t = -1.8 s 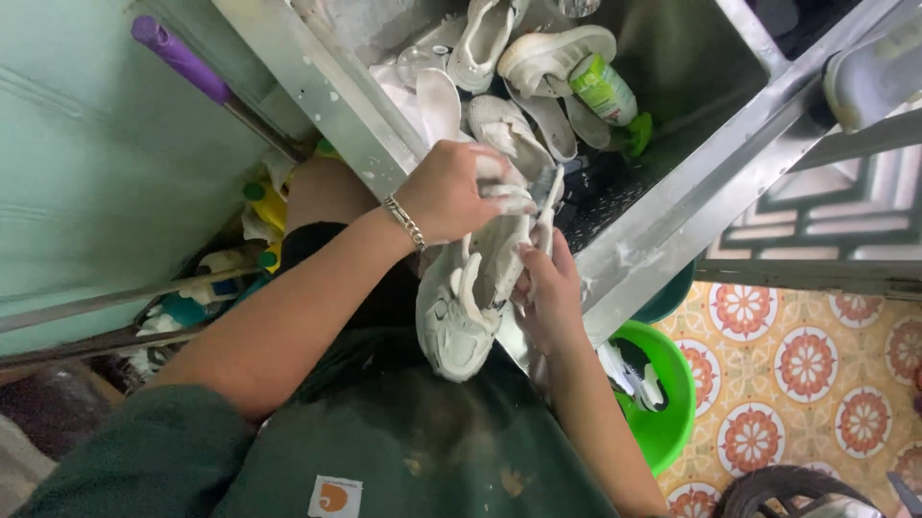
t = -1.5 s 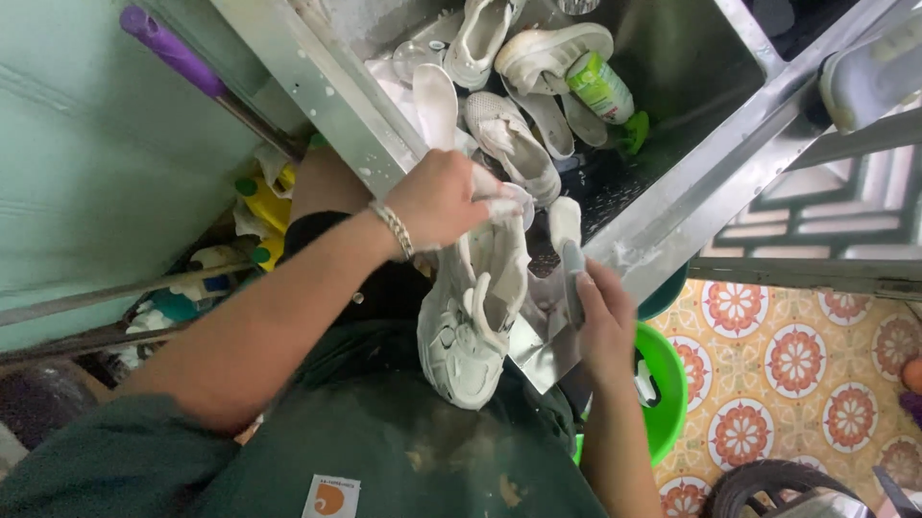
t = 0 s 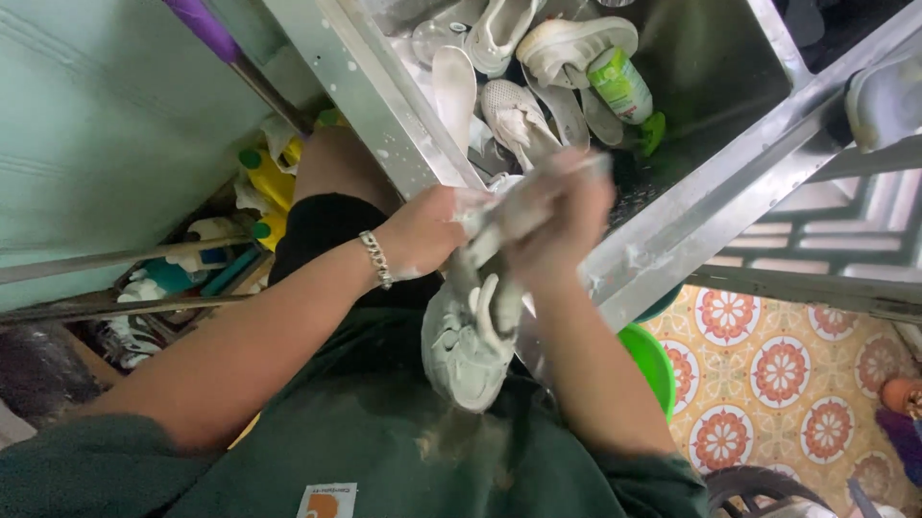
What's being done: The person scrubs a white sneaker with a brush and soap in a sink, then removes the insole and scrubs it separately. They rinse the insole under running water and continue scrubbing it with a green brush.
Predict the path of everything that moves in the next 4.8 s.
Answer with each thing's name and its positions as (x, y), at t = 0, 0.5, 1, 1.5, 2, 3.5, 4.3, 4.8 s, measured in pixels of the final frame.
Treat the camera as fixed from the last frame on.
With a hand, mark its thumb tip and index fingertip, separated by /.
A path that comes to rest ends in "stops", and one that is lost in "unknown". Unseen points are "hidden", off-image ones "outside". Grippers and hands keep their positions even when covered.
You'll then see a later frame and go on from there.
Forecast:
white and grey scrub brush: (526, 209) (555, 190) (569, 178) (527, 206) (500, 227) (591, 186) (581, 187) (593, 191)
right hand: (626, 137)/(610, 168) (595, 139)/(591, 166) (619, 118)/(621, 155) (560, 167)/(566, 191) (469, 227)/(481, 236) (652, 126)/(636, 175) (604, 140)/(612, 175) (616, 148)/(617, 179)

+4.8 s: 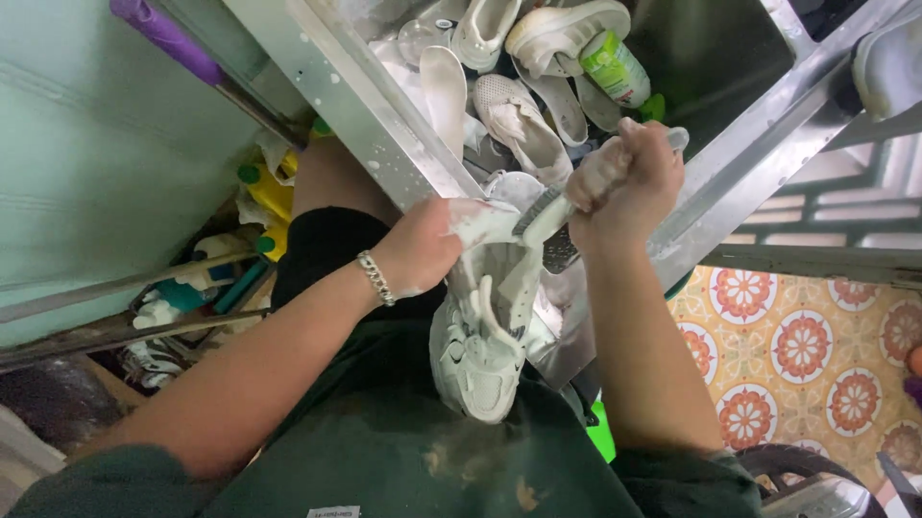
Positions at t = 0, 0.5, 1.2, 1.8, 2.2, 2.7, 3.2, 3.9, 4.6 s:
white soapy sneaker: (486, 319) (484, 321) (482, 327) (483, 320) (487, 318) (484, 296) (489, 250) (526, 262) (561, 291)
white and grey scrub brush: (588, 187) (574, 198) (528, 223) (550, 215) (581, 175) (622, 217) (610, 281) (584, 268) (630, 299)
left hand: (471, 233)/(498, 210) (472, 236)/(504, 212) (474, 234)/(511, 209) (466, 239)/(499, 216) (463, 241)/(506, 218) (479, 218)/(486, 171) (524, 336)/(526, 257) (547, 357)/(560, 307) (561, 334)/(577, 217)
right hand: (609, 142)/(612, 174) (601, 143)/(616, 162) (578, 136)/(586, 166) (567, 158)/(584, 197) (620, 121)/(635, 157) (686, 217)/(667, 211) (610, 307)/(632, 277) (563, 282)/(582, 242) (605, 319)/(642, 293)

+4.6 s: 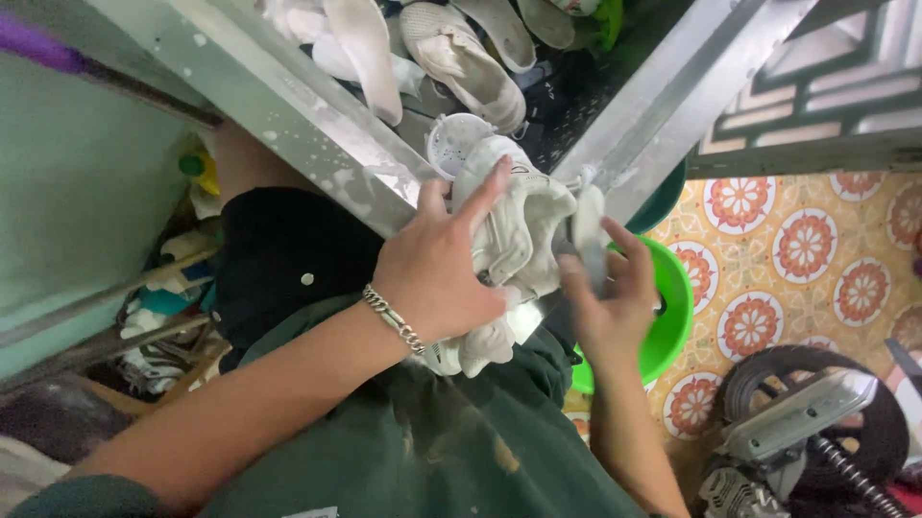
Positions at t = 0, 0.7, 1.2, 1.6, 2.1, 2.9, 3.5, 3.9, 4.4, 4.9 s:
white soapy sneaker: (504, 245) (531, 253) (532, 257) (530, 253) (531, 252) (526, 255) (523, 256) (522, 254) (522, 252) (520, 247)
white and grey scrub brush: (589, 237) (572, 245) (553, 274) (567, 249) (548, 252) (561, 250) (547, 263) (543, 265) (539, 268) (548, 254)
left hand: (511, 292)/(509, 158) (516, 297)/(556, 176) (509, 293)/(560, 175) (499, 290)/(556, 178) (507, 275)/(555, 176) (502, 277)/(559, 180) (505, 273)/(559, 179) stops
right hand: (565, 264)/(603, 228) (550, 274)/(566, 257) (548, 284)/(554, 276) (536, 277)/(550, 242) (519, 284)/(537, 240) (534, 278)/(537, 255) (527, 301)/(530, 259) (537, 261)/(546, 261) (515, 295)/(528, 241) (529, 256)/(543, 242)

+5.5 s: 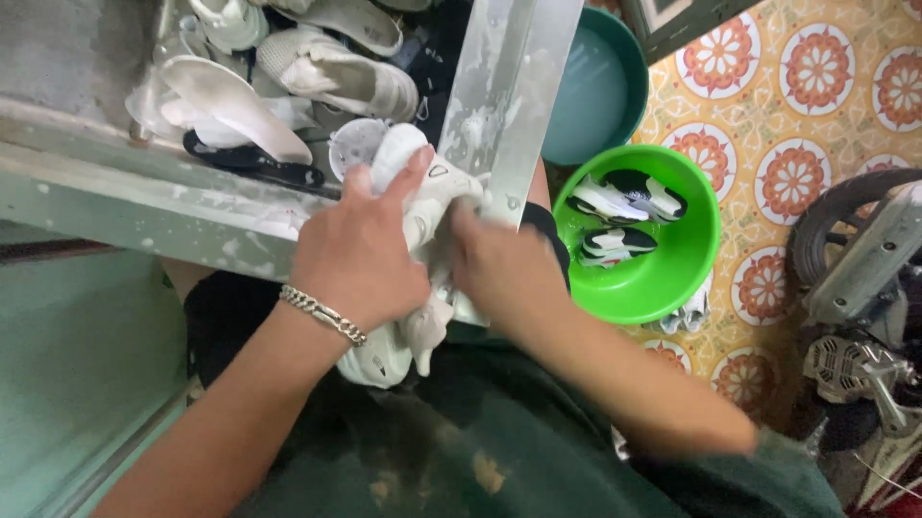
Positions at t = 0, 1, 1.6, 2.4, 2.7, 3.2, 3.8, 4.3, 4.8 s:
white soapy sneaker: (418, 245) (417, 244) (369, 261) (340, 243) (366, 247) (358, 275) (391, 216) (433, 173) (432, 155)
white and grey scrub brush: (473, 216) hidden (528, 219) (357, 192) (362, 160) (350, 226) (563, 191) (483, 195) (462, 242)
left hand: (412, 274)/(426, 154) (408, 272)/(421, 152) (384, 257)/(313, 141) (328, 257)/(284, 183) (332, 281)/(286, 200) (283, 237)/(296, 201) (383, 269)/(343, 203) (415, 223)/(385, 127) (403, 218)/(382, 120)
right hand: (456, 263)/(452, 229) (454, 256)/(451, 228) (511, 235)/(520, 238) (388, 271)/(380, 181) (389, 247)/(378, 162) (410, 227)/(355, 200) (549, 230)/(580, 182) (475, 220)/(475, 209) (461, 238)/(455, 226)

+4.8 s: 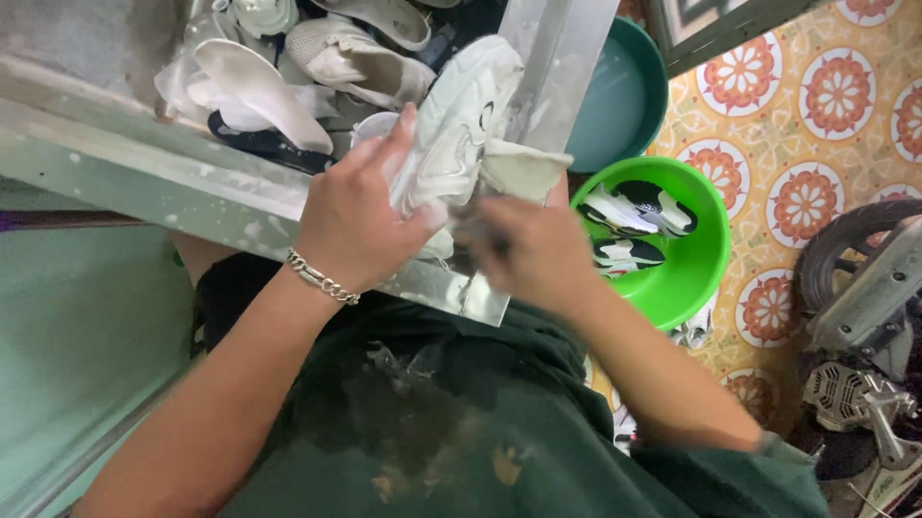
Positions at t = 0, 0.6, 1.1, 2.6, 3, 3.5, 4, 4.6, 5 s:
white soapy sneaker: (461, 144) (460, 136) (450, 131) (460, 134) (463, 216) (473, 213) (481, 222) (474, 217) (380, 171)
white and grey scrub brush: (483, 233) (502, 207) (484, 212) (502, 214) (645, 195) (592, 167) (577, 160) (561, 158) (609, 92)
left hand: (428, 205)/(415, 106) (422, 191)/(407, 96) (421, 180)/(405, 90) (432, 202)/(407, 104) (383, 260)/(425, 166) (428, 266)/(426, 166) (419, 273)/(435, 175) (433, 272)/(434, 168) (328, 228)/(321, 156)
right hand: (482, 229)/(477, 216) (485, 216)/(472, 198) (478, 213)/(475, 200) (496, 237)/(501, 215) (643, 206)/(658, 180) (573, 188)/(584, 185) (556, 183)/(564, 185) (542, 184)/(547, 177) (602, 122)/(616, 91)

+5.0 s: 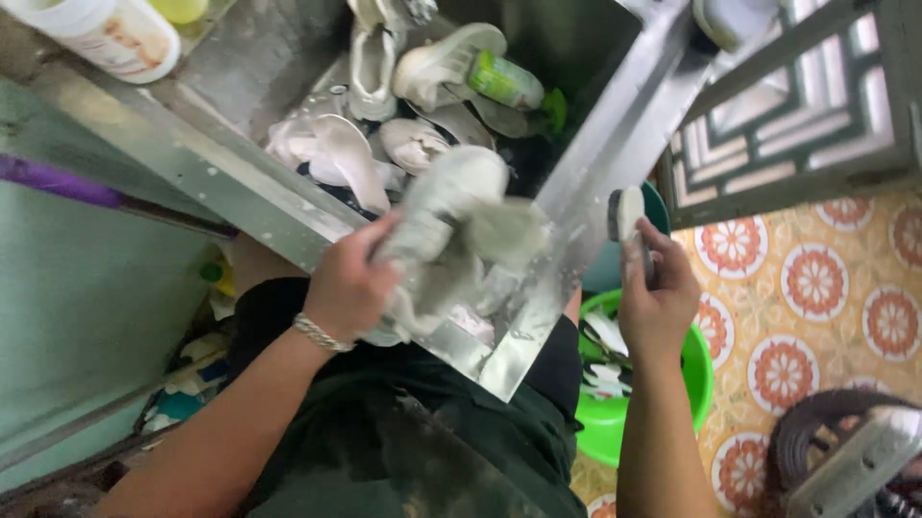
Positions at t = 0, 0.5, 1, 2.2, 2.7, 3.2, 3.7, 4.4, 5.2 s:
white soapy sneaker: (444, 242) (235, 178) (231, 164) (146, 160) (146, 160) (197, 197) (204, 192) (178, 182) (182, 183)
white and grey scrub brush: (632, 230) (422, 142) (366, 150) (447, 146) (391, 132) (259, 198) (235, 202) hidden hidden
white insole: (353, 161) (353, 161) (352, 171) (323, 152) (310, 183) hidden hidden hidden hidden
left hand: (390, 275)/(399, 219) (222, 199)/(218, 176) (221, 188)/(202, 165) (303, 160)/(248, 108) (319, 190)/(302, 150) (297, 279)/(291, 232) (305, 271)/(281, 241) (291, 266)/(273, 266) (289, 264)/(279, 257)
right hand: (624, 251)/(637, 231) (408, 180)/(425, 163) (373, 183)/(383, 164) (417, 181)/(426, 178) (350, 238)/(382, 121) (284, 222)/(281, 185) (249, 198)/(283, 223) (246, 193)/(259, 204) (297, 224)/(303, 216)

